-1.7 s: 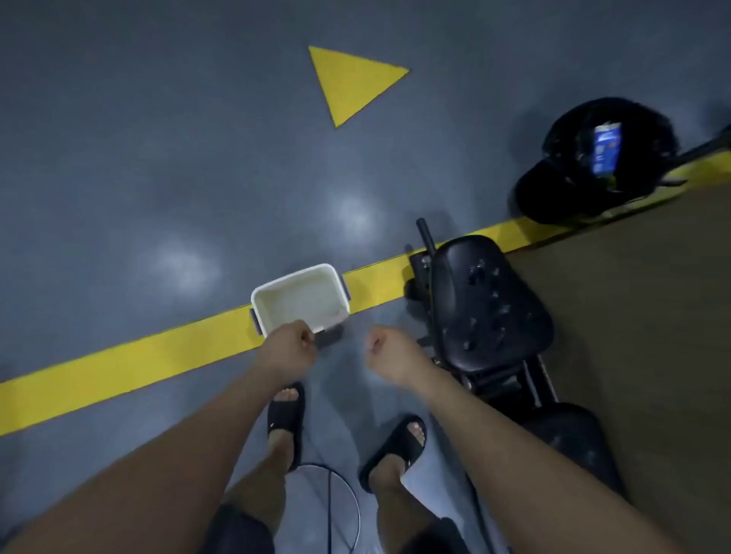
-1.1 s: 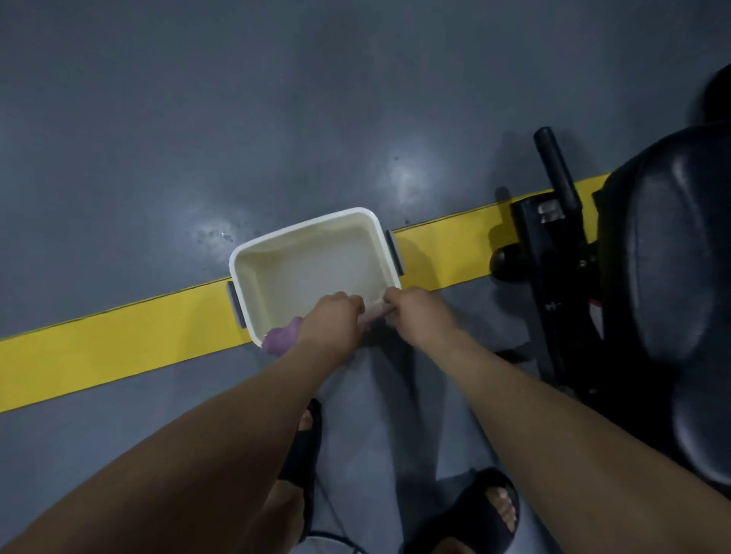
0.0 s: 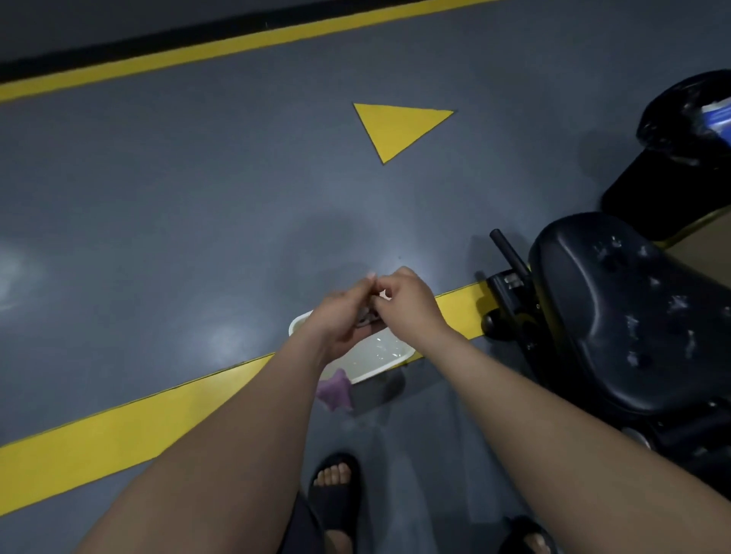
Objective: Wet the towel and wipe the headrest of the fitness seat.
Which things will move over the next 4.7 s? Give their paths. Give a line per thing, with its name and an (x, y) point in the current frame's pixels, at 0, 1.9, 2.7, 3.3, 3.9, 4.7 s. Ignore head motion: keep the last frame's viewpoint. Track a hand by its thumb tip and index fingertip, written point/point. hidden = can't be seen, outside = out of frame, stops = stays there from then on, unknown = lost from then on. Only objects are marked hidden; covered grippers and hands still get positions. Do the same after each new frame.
small pale pinkish-white towel: (368, 313) hidden (512, 337) outside outside (651, 376)
left hand: (372, 282)/(385, 296) (363, 310)/(368, 308) (516, 327)/(508, 330) outside (720, 365)/outside (599, 362)/(611, 320)
right hand: (374, 294)/(368, 298) (418, 333)/(413, 341) (561, 372)/(554, 344) outside outside (667, 388)/(663, 376)

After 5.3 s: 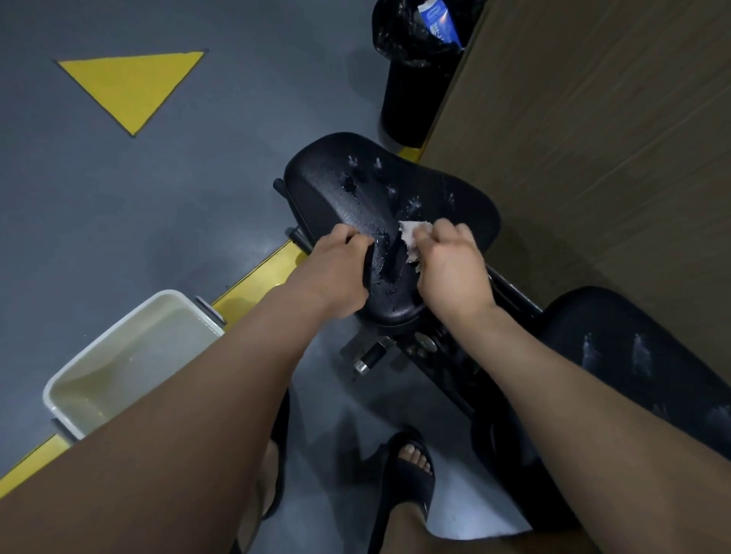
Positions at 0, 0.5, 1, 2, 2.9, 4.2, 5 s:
small pale pinkish-white towel: (412, 238) (410, 253) (392, 268) (371, 219) (372, 257) (465, 210) (438, 179)
left hand: (359, 288)/(367, 229) (364, 291)/(368, 231) (367, 291)/(354, 226) (369, 292)/(344, 230) (354, 294)/(337, 225) (407, 233)/(373, 212) (405, 232)/(370, 215)
right hand: (442, 269)/(426, 245) (421, 271)/(422, 255) (413, 284)/(393, 269) (388, 232)/(354, 205) (390, 268)/(357, 253) (479, 221)/(459, 200) (460, 179)/(436, 169)

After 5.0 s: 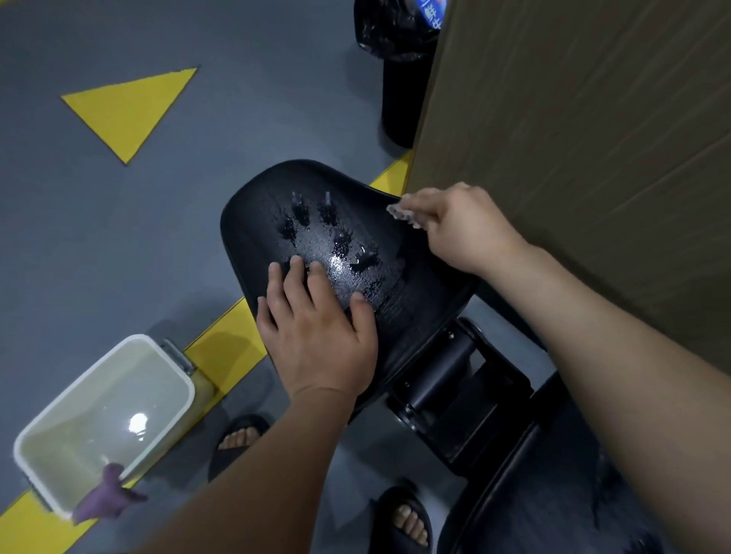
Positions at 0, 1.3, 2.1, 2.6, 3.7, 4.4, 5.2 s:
small pale pinkish-white towel: (403, 214) (385, 215) (416, 233) (405, 293) (349, 258) (320, 213) (290, 171)
right hand: (430, 213)/(402, 201) (401, 227)/(384, 216) (439, 256)/(408, 247) (433, 319)/(397, 303) (373, 275)/(356, 288) (333, 234)/(325, 240) (298, 176)/(286, 178)

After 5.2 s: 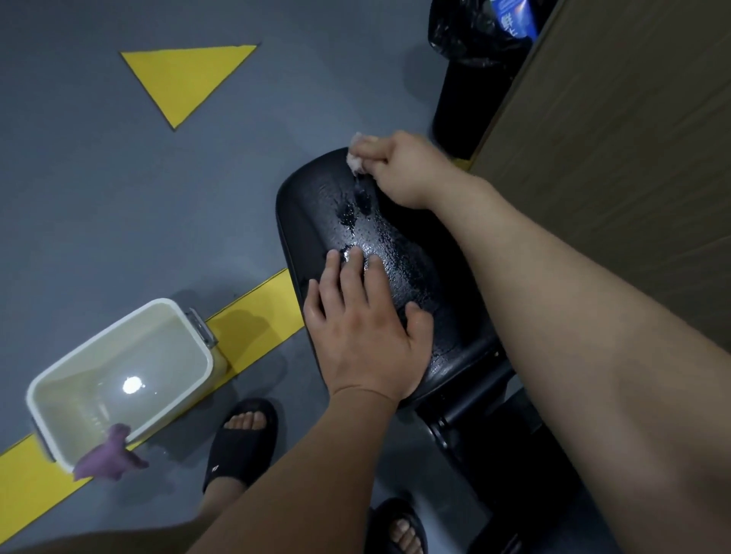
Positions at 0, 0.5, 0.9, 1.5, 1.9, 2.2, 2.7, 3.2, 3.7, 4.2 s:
small pale pinkish-white towel: (358, 157) (385, 169) (381, 218) (338, 179) (340, 209) (355, 219) (438, 238) (421, 194) (471, 299) (497, 304)
left hand: (407, 301)/(368, 260) (407, 300)/(369, 262) (406, 301)/(368, 262) (403, 299)/(362, 260) (407, 301)/(368, 262) (405, 305)/(369, 277) (403, 300)/(386, 297) (405, 304)/(373, 274) (401, 307)/(375, 281) (396, 310)/(372, 285)
right hand: (366, 163)/(351, 164) (397, 176)/(385, 188) (427, 231)/(376, 214) (374, 193)/(327, 195) (386, 215)/(337, 211) (395, 243)/(348, 223) (480, 263)/(424, 240) (439, 203)/(413, 177) (489, 340)/(466, 268) (497, 338)/(507, 285)

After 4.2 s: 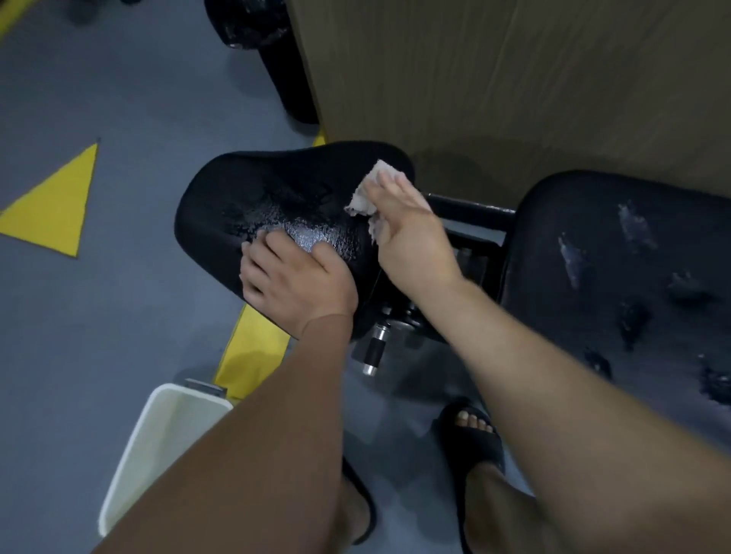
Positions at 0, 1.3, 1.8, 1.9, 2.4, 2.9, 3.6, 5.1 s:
small pale pinkish-white towel: (373, 195) (396, 265) (385, 274) (392, 250) (395, 190) (364, 234) (309, 322) (390, 266)
left hand: (311, 251)/(286, 247) (312, 249)/(285, 239) (310, 246)/(286, 240) (310, 245)/(288, 239) (310, 236)/(280, 223) (302, 244)/(281, 213) (283, 256)/(285, 216) (348, 301)/(341, 229)
right hand: (391, 219)/(372, 177) (395, 277)/(402, 242) (388, 298)/(394, 256) (401, 271)/(402, 233) (413, 229)/(383, 196) (378, 259)/(349, 226) (355, 343)/(305, 323) (403, 277)/(398, 244)

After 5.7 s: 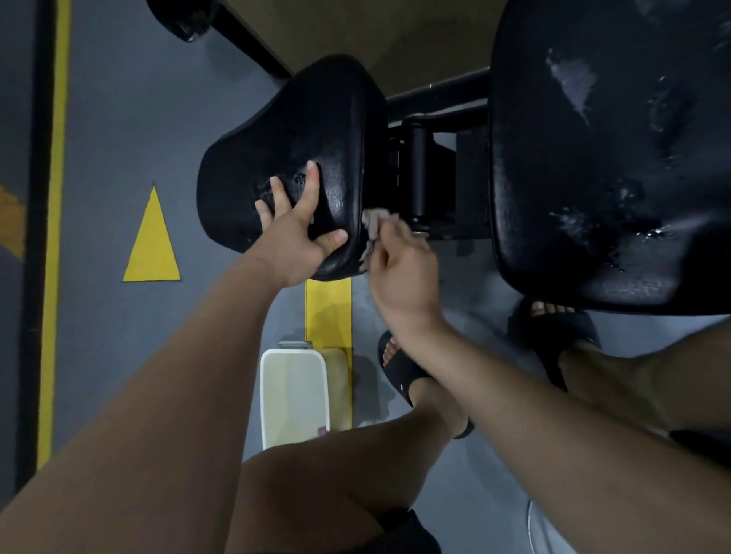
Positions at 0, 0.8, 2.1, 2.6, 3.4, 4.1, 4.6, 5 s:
small pale pinkish-white towel: (375, 234) (341, 293) (376, 167) (355, 115) (341, 61) (301, 69) (280, 91) (294, 78)
left hand: (340, 229)/(310, 159) (339, 231)/(305, 164) (341, 230)/(303, 158) (344, 230)/(303, 153) (282, 152)/(259, 145) stops
right hand: (383, 244)/(377, 230) (356, 284)/(349, 295) (380, 159)/(374, 161) (351, 90)/(357, 99) (340, 27)/(347, 39) (305, 71)/(298, 78) (296, 93)/(278, 92) (295, 78)/(280, 77)

